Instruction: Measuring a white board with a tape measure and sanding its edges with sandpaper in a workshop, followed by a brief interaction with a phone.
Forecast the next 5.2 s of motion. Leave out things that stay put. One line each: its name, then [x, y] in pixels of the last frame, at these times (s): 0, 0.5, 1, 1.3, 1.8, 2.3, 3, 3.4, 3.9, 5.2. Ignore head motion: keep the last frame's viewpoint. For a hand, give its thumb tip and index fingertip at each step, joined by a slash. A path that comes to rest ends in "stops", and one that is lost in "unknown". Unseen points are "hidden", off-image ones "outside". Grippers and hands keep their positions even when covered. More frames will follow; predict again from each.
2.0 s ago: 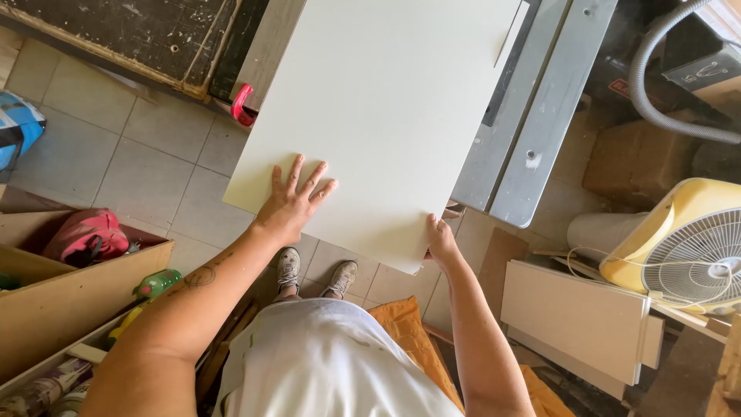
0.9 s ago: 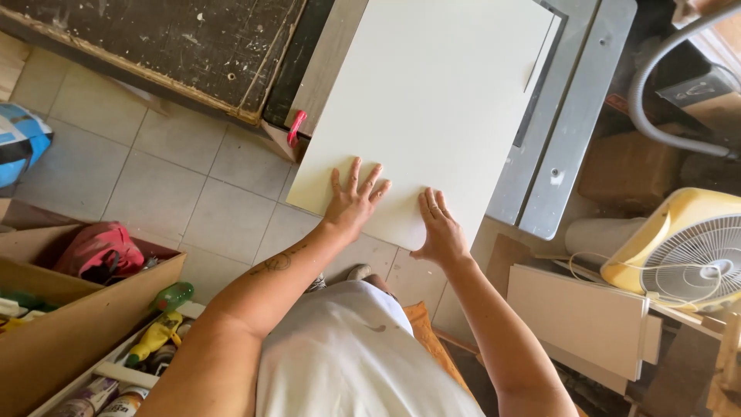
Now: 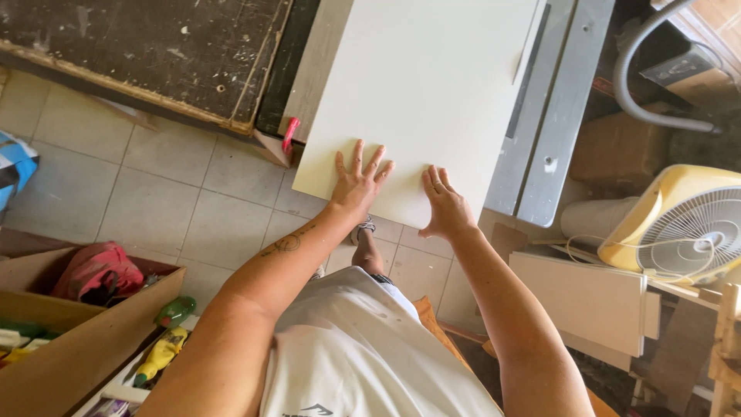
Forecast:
white board: [419, 98] [420, 94] [424, 79] [427, 78] [425, 80] [431, 66] [434, 45] [439, 30] [445, 11] outside
left hand: [347, 202]/[390, 166] [354, 186]/[396, 149] [361, 186]/[399, 135] [364, 179]/[402, 128] [368, 170]/[405, 118] [375, 155]/[410, 100] [389, 125]/[421, 65] [394, 108]/[428, 46] [400, 88]/[434, 32] [415, 42]/outside
right hand: [420, 237]/[424, 174] [423, 223]/[429, 159] [427, 211]/[432, 146] [432, 206]/[435, 138] [434, 196]/[438, 129] [440, 181]/[442, 111] [448, 152]/[450, 81] [454, 136]/[455, 63] [466, 97]/[461, 51] [464, 50]/[467, 11]

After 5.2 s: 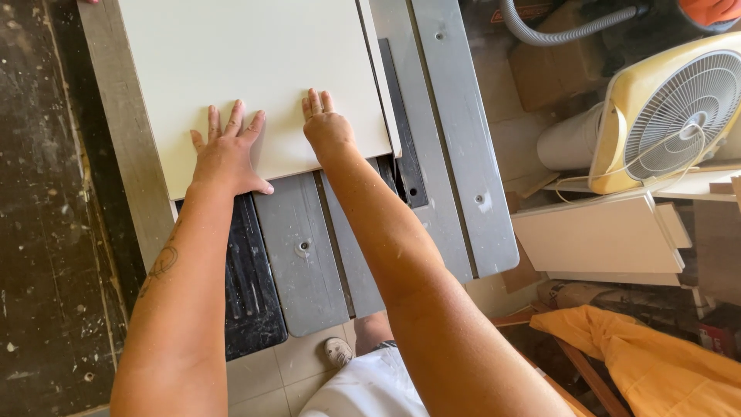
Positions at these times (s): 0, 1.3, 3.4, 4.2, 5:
white board: [255, 75] [242, 39] [240, 188] outside outside
thin offcut strip of board: [381, 81] [443, 59] hidden [112, 175] [112, 175]
left hand: [269, 189]/[262, 114] [260, 166]/[256, 88] [79, 362]/[149, 334] outside outside
right hand: [332, 141]/[309, 103] outside [442, 103]/[476, 30] [92, 240]/[112, 240] outside/[75, 267]

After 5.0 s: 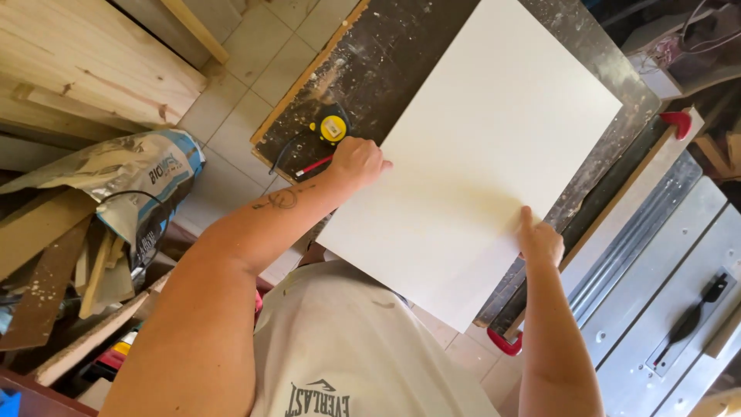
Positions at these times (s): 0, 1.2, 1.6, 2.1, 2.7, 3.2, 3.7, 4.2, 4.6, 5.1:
yellow and black tape measure: [332, 127] [391, 323] [455, 328] [490, 341] [481, 332] [480, 332] [525, 285] [563, 226] [563, 232] [559, 233]
left hand: [391, 161]/[368, 171] [379, 313]/[374, 304] [315, 237]/[314, 233] [315, 229]/[308, 227] [315, 232]/[307, 233] [318, 232]/[309, 231] [355, 167]/[347, 161] [399, 106]/[395, 101] [403, 107]/[399, 101] [406, 104]/[402, 104]
right hand: [517, 210]/[524, 235] [391, 330]/[380, 314] [448, 341]/[452, 325] [490, 341]/[487, 336] [480, 329]/[469, 338] [481, 330]/[469, 334] [527, 278]/[519, 280] [557, 216]/[550, 216] [564, 212]/[553, 217] [569, 215]/[559, 224]

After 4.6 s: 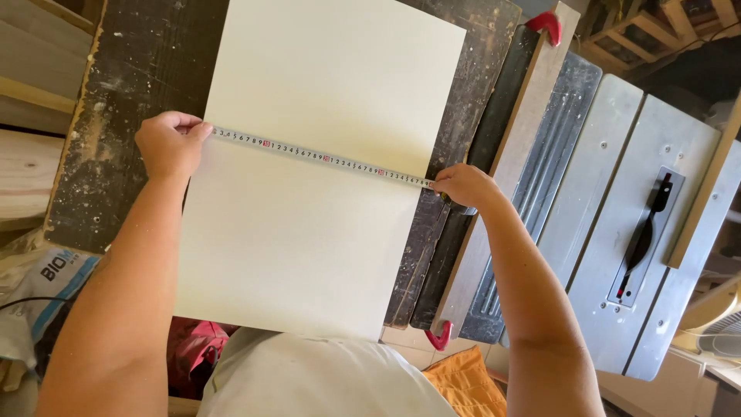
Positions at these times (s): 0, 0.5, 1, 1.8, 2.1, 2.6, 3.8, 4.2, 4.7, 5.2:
yellow and black tape measure: [456, 198] [454, 201] [458, 196] [498, 59] [500, 60] [495, 50] stops
left hand: [205, 129]/[199, 123] [205, 125]/[200, 127] [205, 118]/[201, 117] outside outside outside outside outside outside outside
right hand: [435, 183]/[431, 189] [439, 184]/[434, 198] [438, 177]/[437, 191] [474, 47]/[474, 50] [470, 47]/[470, 53] [477, 38]/[472, 51] [485, 32]/[471, 46] [483, 44]/[478, 55] [482, 36]/[472, 45] [482, 36]/[470, 48]

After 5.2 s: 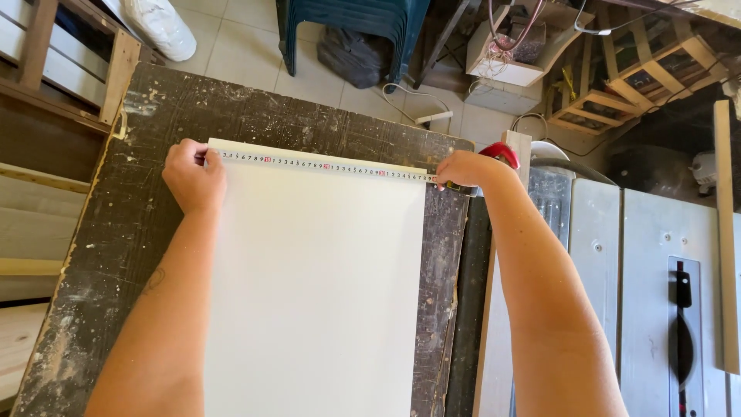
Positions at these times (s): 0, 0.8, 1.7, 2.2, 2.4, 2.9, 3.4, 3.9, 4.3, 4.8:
white board: [313, 295] [313, 295] [313, 295] [313, 295] [313, 295] [313, 295] [350, 295] [290, 328] outside [251, 154]
yellow and black tape measure: [460, 186] [456, 185] [458, 186] [447, 208] [384, 256] [162, 353] [81, 348] stops
left hand: [208, 153]/[206, 152] [196, 154]/[203, 150] [202, 153]/[203, 145] [207, 147]/[205, 147] [280, 251]/[272, 235] [176, 377]/[152, 324] outside outside outside unknown
right hand: [441, 178]/[433, 188] [436, 175]/[433, 182] [435, 178]/[430, 185] [419, 190]/[417, 194] [360, 232]/[358, 238] [163, 393]/[187, 341] outside outside outside unknown

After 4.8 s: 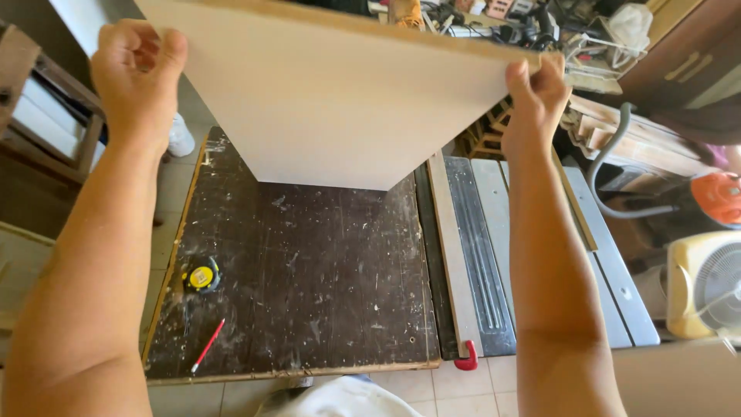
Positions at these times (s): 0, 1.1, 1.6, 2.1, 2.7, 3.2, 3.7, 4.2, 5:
white board: [336, 98] [371, 153] [393, 291] [457, 366] [529, 412] outside [524, 412] stops
left hand: [182, 39]/[169, 49] [268, 93]/[253, 130] [354, 252]/[343, 294] [424, 320]/[412, 345] [508, 358]/[487, 372] [515, 387]/[494, 397] outside outside outside
right hand: [517, 63]/[515, 82] [506, 130]/[512, 159] [534, 252]/[539, 270] [590, 351]/[580, 366] [643, 386]/[630, 397] [622, 376]/[608, 388] [632, 383]/[607, 384] outside/[629, 411] outside/[622, 393]

